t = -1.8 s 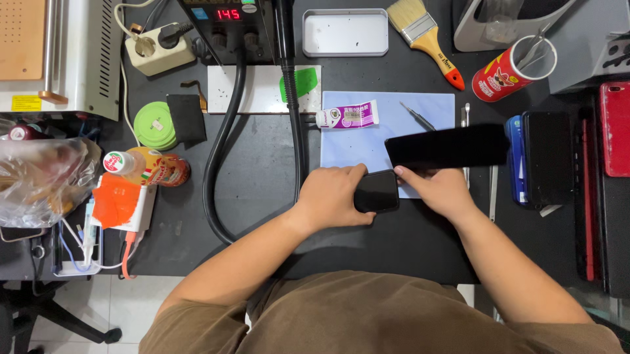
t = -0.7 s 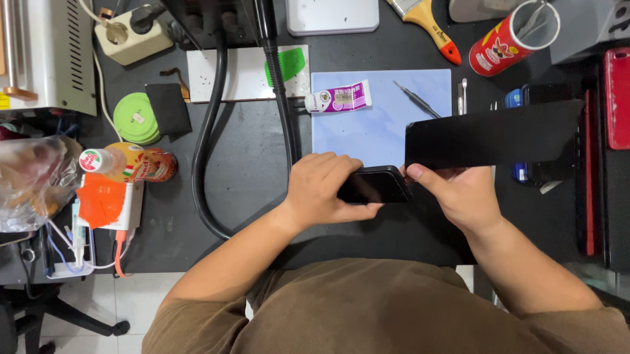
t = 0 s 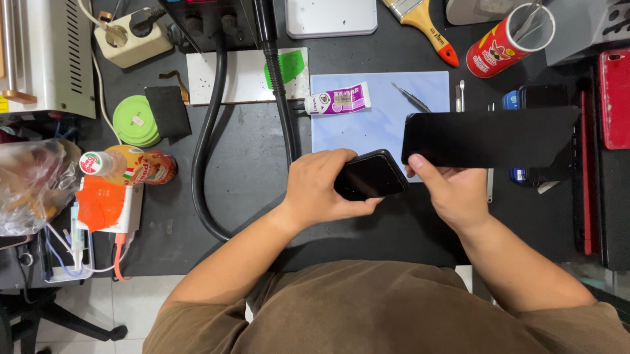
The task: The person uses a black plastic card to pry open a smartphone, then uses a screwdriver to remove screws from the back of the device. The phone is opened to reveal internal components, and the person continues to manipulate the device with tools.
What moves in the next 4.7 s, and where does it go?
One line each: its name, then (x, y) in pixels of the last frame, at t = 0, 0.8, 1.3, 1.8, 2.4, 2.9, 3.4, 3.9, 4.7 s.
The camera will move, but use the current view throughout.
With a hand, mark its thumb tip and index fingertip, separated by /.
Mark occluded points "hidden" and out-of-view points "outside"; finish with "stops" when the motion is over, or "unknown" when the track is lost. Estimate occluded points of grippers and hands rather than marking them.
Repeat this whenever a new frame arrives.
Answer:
black smartphone: (362, 178) (361, 178) (358, 177) (357, 178) (353, 185) (366, 183) (361, 182) (355, 190) (376, 143)
black plastic card with gold lettering: (488, 139) (442, 149) (412, 148) (415, 130) (433, 112) (418, 125) stops
left hand: (376, 196)/(353, 161) (370, 202)/(349, 164) (365, 200)/(345, 165) (362, 199)/(343, 164) (365, 220)/(355, 177) (379, 211)/(361, 164) (367, 210)/(353, 167) (365, 221)/(353, 174) (381, 169)/(316, 81)
right hand: (414, 159)/(418, 144) (389, 154)/(389, 147) (382, 152)/(387, 152) (379, 152)/(385, 150) (397, 161)/(404, 167) (413, 203)/(381, 162) (408, 203)/(375, 169) (405, 217)/(380, 170) (381, 176)/(385, 157)

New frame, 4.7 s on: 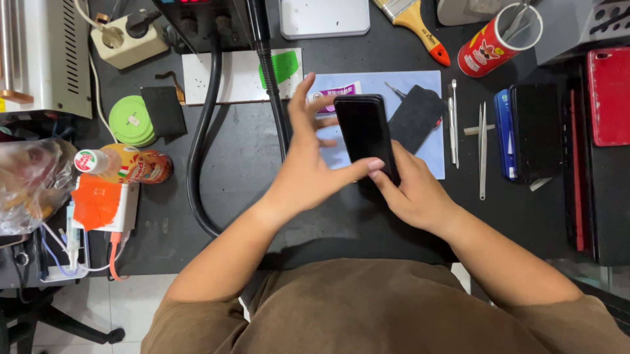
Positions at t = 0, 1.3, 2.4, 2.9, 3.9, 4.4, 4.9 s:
black smartphone: (367, 140) (340, 135) (328, 139) (321, 128) (318, 131) (324, 132) (330, 142)
black plastic card with gold lettering: (415, 118) (415, 118) (415, 118) (404, 129) (453, 112) (458, 131) (478, 172)
left hand: (372, 165)/(306, 79) (337, 131)/(302, 88) (335, 125)/(327, 105) (333, 119)/(323, 93) (329, 122)/(318, 111) (328, 121)/(319, 103) (315, 120)/(341, 118)
right hand: (373, 172)/(377, 154) (366, 203)/(361, 154) (354, 181)/(362, 161) (431, 114)/(433, 63) (395, 160)/(392, 157) (381, 165)/(381, 163) (393, 155)/(402, 151)

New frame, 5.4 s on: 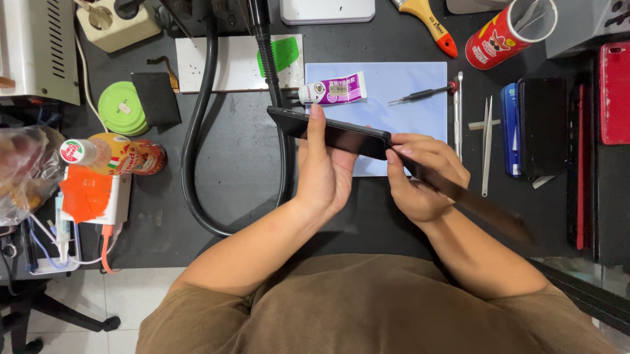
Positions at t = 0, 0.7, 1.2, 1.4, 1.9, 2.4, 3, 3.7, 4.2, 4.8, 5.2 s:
black smartphone: (331, 133) (335, 132) (332, 133) (332, 130) (333, 135) (323, 131) (315, 138) (322, 142) (312, 155) (301, 152) (304, 150)
black plastic card with gold lettering: (465, 197) (455, 222) (468, 218) (439, 229) (440, 240) (383, 230) (380, 227) (373, 235) (372, 234) (376, 233) (354, 222)
left hand: (310, 109)/(340, 102) (324, 113)/(330, 124) (327, 116)/(326, 120) (329, 117)/(323, 120) (323, 119)/(331, 127) (327, 120)/(313, 126) (326, 129)/(297, 127) (346, 135)/(318, 134) (356, 153)/(301, 140) (355, 156)/(290, 138) (340, 150)/(288, 136)
right hand: (388, 149)/(405, 148) (396, 148)/(414, 155) (396, 148)/(413, 156) (395, 146)/(413, 155) (392, 153)/(412, 162) (391, 163)/(400, 154) (394, 172)/(398, 161) (384, 179)/(385, 169) (385, 180)/(384, 168) (376, 182)/(377, 165) (372, 175)/(373, 166)

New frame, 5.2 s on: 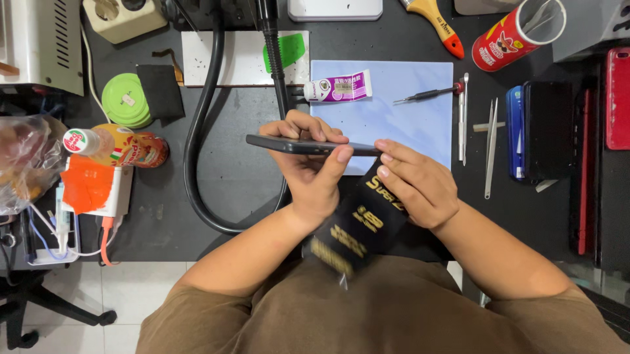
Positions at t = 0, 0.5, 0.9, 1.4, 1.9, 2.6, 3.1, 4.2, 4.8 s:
black smartphone: (313, 147) (314, 146) (318, 147) (320, 142) (318, 141) (319, 142) (321, 144) (331, 125) (334, 131)
black plastic card with gold lettering: (362, 221) (382, 242) (361, 240) (411, 244) (346, 235) (365, 222) (393, 213) (422, 151) (398, 192)
left hand: (349, 148)/(297, 132) (352, 149)/(303, 133) (358, 153)/(309, 134) (362, 153)/(318, 134) (355, 142)/(311, 132) (359, 149)/(317, 134) (341, 149)/(317, 133) (348, 118)/(325, 107) (351, 120)/(329, 110)
right hand: (381, 174)/(383, 166) (379, 184)/(383, 169) (382, 187)/(379, 174) (372, 189)/(384, 169) (370, 177)/(374, 156) (373, 182)/(371, 167) (366, 170)/(374, 160) (365, 143)/(370, 138) (369, 139)/(375, 142)

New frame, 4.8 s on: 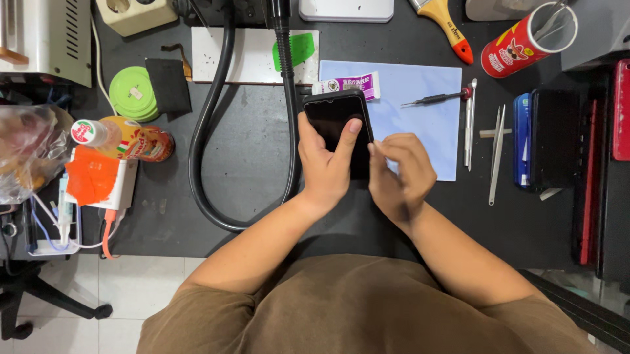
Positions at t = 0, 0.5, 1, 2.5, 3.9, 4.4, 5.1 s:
black smartphone: (340, 133) (337, 134) (336, 136) (352, 141) (357, 105) (359, 111) (359, 114)
black plastic card with gold lettering: (402, 195) (403, 186) (422, 176) (467, 157) (468, 41) (452, 34) (441, 45)
left hand: (357, 123)/(335, 112) (354, 126)/(333, 112) (350, 127)/(331, 110) (384, 155)/(341, 121) (380, 117)/(366, 64) (375, 124)/(375, 73) (376, 124)/(371, 74)
right hand: (375, 142)/(381, 145) (373, 147)/(377, 145) (372, 147)/(379, 147) (383, 142)/(390, 146) (412, 76)/(411, 71) (393, 88)/(392, 88) (388, 96)/(387, 93)

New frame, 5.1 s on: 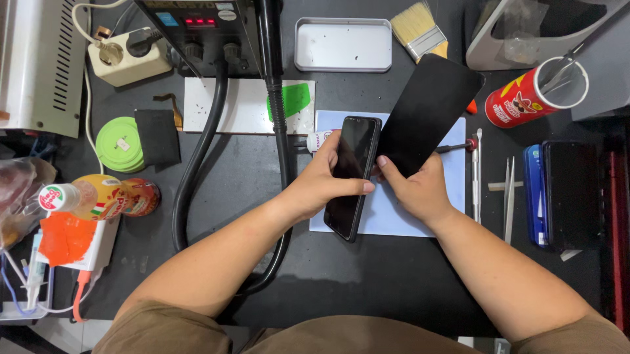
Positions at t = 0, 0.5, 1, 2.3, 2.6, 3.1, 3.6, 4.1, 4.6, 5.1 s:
black smartphone: (352, 177) (353, 174) (357, 173) (354, 178) (354, 178) (355, 180) (351, 182) (347, 182) (357, 202) (353, 206)
black plastic card with gold lettering: (429, 114) (430, 115) (464, 111) (456, 125) (447, 120) (449, 114) (431, 108) (424, 119) (450, 161) (448, 156)
left hand: (369, 188)/(364, 139) (371, 187)/(361, 136) (379, 187)/(352, 143) (380, 190)/(344, 144) (379, 190)/(342, 140) (377, 192)/(344, 147) (371, 198)/(345, 149) (362, 203)/(348, 143) (366, 229)/(358, 177) (360, 232)/(355, 182)
right hand: (381, 159)/(380, 156) (384, 155)/(382, 156) (396, 153)/(395, 153) (389, 151)/(389, 156) (388, 150)/(388, 154) (390, 144)/(389, 145) (392, 146)/(392, 146) (392, 156)/(391, 156) (404, 188)/(403, 187) (402, 191)/(402, 188)

